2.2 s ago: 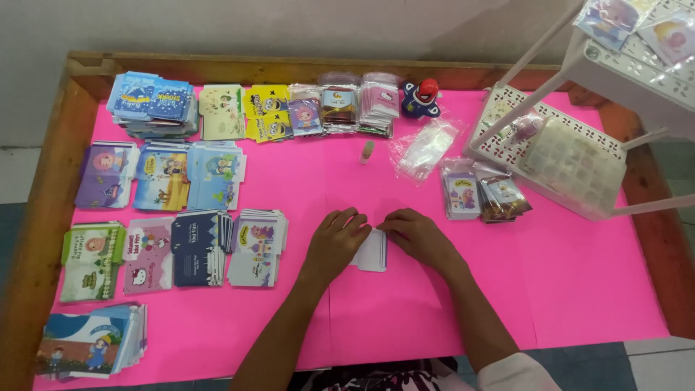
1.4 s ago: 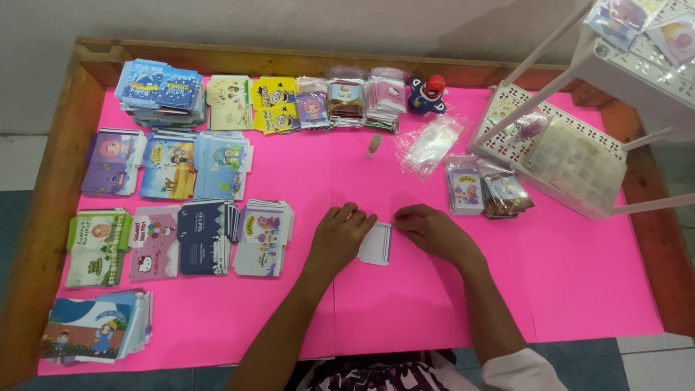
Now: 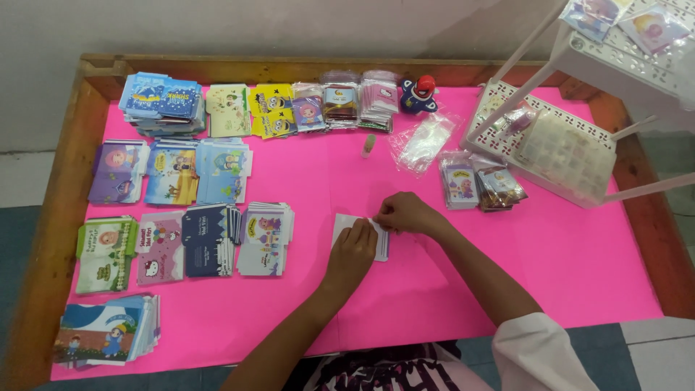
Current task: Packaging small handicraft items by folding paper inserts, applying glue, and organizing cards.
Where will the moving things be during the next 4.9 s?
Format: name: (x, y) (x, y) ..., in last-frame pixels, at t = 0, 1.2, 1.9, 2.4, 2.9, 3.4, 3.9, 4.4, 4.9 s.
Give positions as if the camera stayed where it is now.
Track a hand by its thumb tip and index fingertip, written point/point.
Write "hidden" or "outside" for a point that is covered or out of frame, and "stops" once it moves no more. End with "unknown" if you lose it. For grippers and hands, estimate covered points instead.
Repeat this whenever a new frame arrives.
white and purple cartoon paper envelope: (361, 238) (362, 236) (361, 238) (364, 237) (370, 240) (369, 229) (378, 223) (382, 224) (376, 215)
left hand: (368, 234)/(370, 230) (365, 234)/(372, 224) (369, 232)/(369, 232) (375, 232)/(373, 221) (374, 228)/(370, 218) (366, 209)/(367, 200) (363, 212)/(367, 207) (367, 217)/(367, 213) (359, 203)/(358, 199)
right hand: (378, 220)/(384, 223) (397, 222)/(403, 226) (380, 218)/(388, 223) (402, 214)/(407, 219) (386, 196)/(385, 196) (376, 210)/(375, 207) (384, 201)/(382, 199) (383, 203)/(382, 200) (375, 208)/(377, 193)

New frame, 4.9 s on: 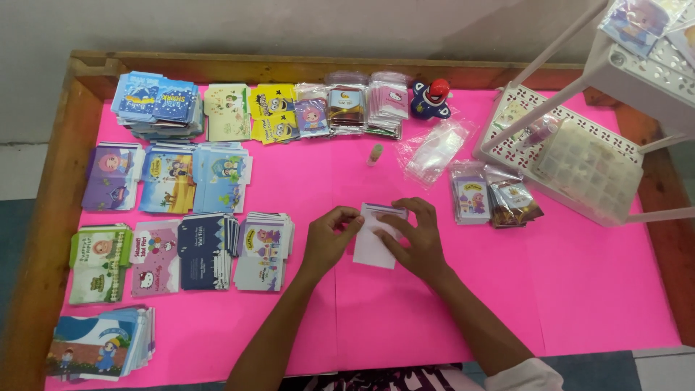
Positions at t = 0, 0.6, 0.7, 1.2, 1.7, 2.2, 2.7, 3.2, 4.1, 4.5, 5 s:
white and purple cartoon paper envelope: (379, 235) (379, 233) (379, 234) (377, 224) (367, 220) (374, 212) (384, 206) (388, 212) (376, 201) stops
left hand: (361, 221)/(361, 216) (364, 219)/(359, 205) (365, 219)/(359, 205) (361, 215)/(356, 199) (348, 207)/(347, 200) (353, 210)/(348, 198) (369, 226)/(365, 210) (373, 225)/(367, 210) (364, 216)/(362, 213) stops
right hand: (378, 229)/(380, 214) (367, 237)/(371, 229) (369, 236)/(371, 231) (387, 230)/(390, 233) (387, 221)/(393, 213) (392, 222)/(382, 214) (389, 217)/(394, 208) (388, 218)/(408, 191) (385, 219)/(384, 221) (389, 215)/(386, 219) (391, 214)/(391, 220)

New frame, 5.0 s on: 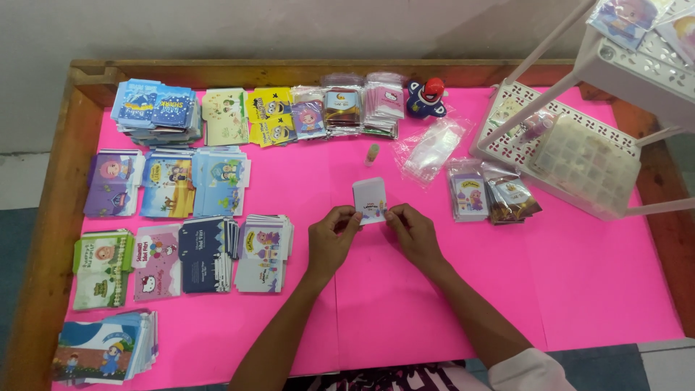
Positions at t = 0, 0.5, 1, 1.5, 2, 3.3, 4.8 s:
white and purple cartoon paper envelope: (370, 201) (371, 201) (363, 196) (367, 200) (368, 199) (374, 217) (380, 227)
right hand: (389, 213)/(389, 219) (388, 214)/(389, 225) (391, 215)/(387, 211) (393, 215)/(389, 215) (400, 207)/(392, 204) (396, 210)/(392, 207) (391, 212)/(385, 214)

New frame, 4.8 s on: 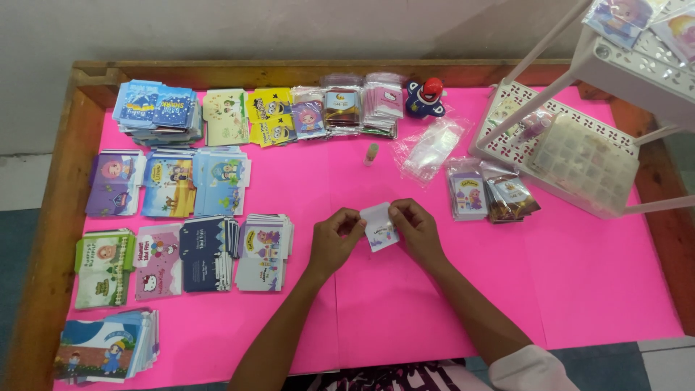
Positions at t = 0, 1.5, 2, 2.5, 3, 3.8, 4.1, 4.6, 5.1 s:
white and purple cartoon paper envelope: (379, 226) (366, 242) (352, 234) (352, 226) (367, 204) (370, 215) (368, 214) (383, 231) (383, 231)
left hand: (365, 222)/(363, 221) (357, 215)/(358, 217) (344, 207)/(344, 209) (337, 202)/(339, 205) (363, 214)/(354, 227) (360, 212)/(357, 214) (356, 209)/(353, 209) (377, 229)/(366, 220) (373, 224)/(369, 224)
right hand: (390, 211)/(384, 213) (375, 235)/(371, 234) (374, 236)/(371, 238) (371, 230)/(369, 222) (389, 215)/(388, 217) (381, 213)/(383, 217) (386, 211)/(382, 218) (415, 186)/(422, 176) (417, 185)/(418, 183)

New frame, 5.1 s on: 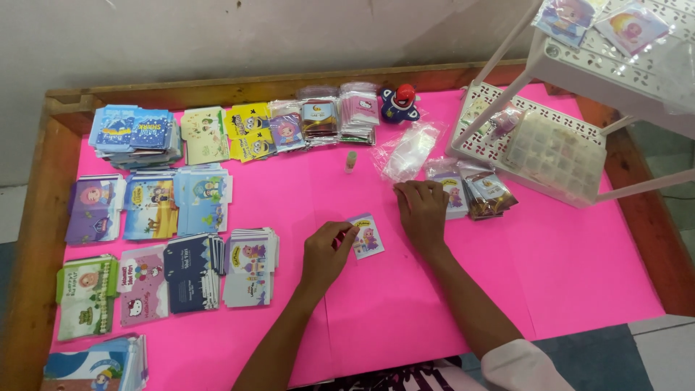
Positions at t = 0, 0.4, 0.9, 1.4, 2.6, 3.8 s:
white and purple cartoon paper envelope: (366, 236) (364, 241) (362, 240) (359, 243) (362, 218) (364, 223)
left hand: (355, 229)/(352, 230) (333, 224)/(313, 202) (329, 216)/(304, 198) (323, 213)/(300, 199) (326, 214)/(304, 199) (340, 220)/(313, 200)
right hand: (397, 189)/(397, 187) (354, 236)/(346, 234) (359, 241)/(356, 215) (366, 226)/(370, 219) (373, 216)/(384, 206) (374, 220)/(384, 206)

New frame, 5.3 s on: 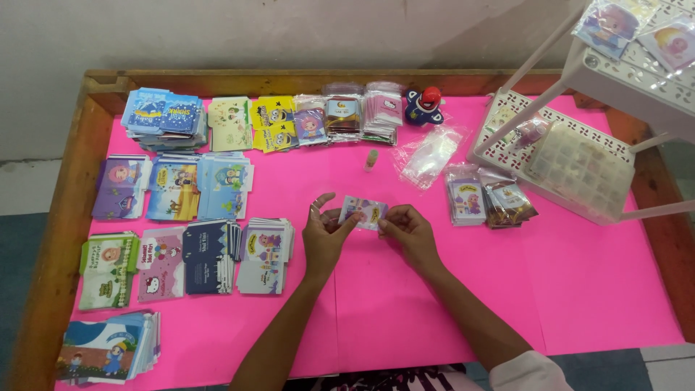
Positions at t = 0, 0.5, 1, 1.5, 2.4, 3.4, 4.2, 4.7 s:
white and purple cartoon paper envelope: (363, 214) (351, 213) (354, 213) (348, 203) (365, 212) (372, 204) (478, 196) (472, 201)
clear plastic sleeve: (357, 213) (356, 214) (360, 215) (356, 206) (369, 205) (370, 197) (477, 191) (472, 196)
left hand: (360, 218)/(333, 196) (360, 220)/(334, 196) (364, 220)/(339, 195) (363, 221)/(344, 199) (360, 222)/(352, 212) (363, 220)/(354, 207) (362, 222)/(353, 205) (362, 225)/(358, 211)
right hand: (380, 223)/(385, 215) (374, 230)/(372, 222) (371, 232)/(368, 219) (370, 237)/(366, 224) (406, 206)/(413, 185) (384, 218)/(390, 204) (488, 206)/(495, 204) (464, 217)/(472, 204)

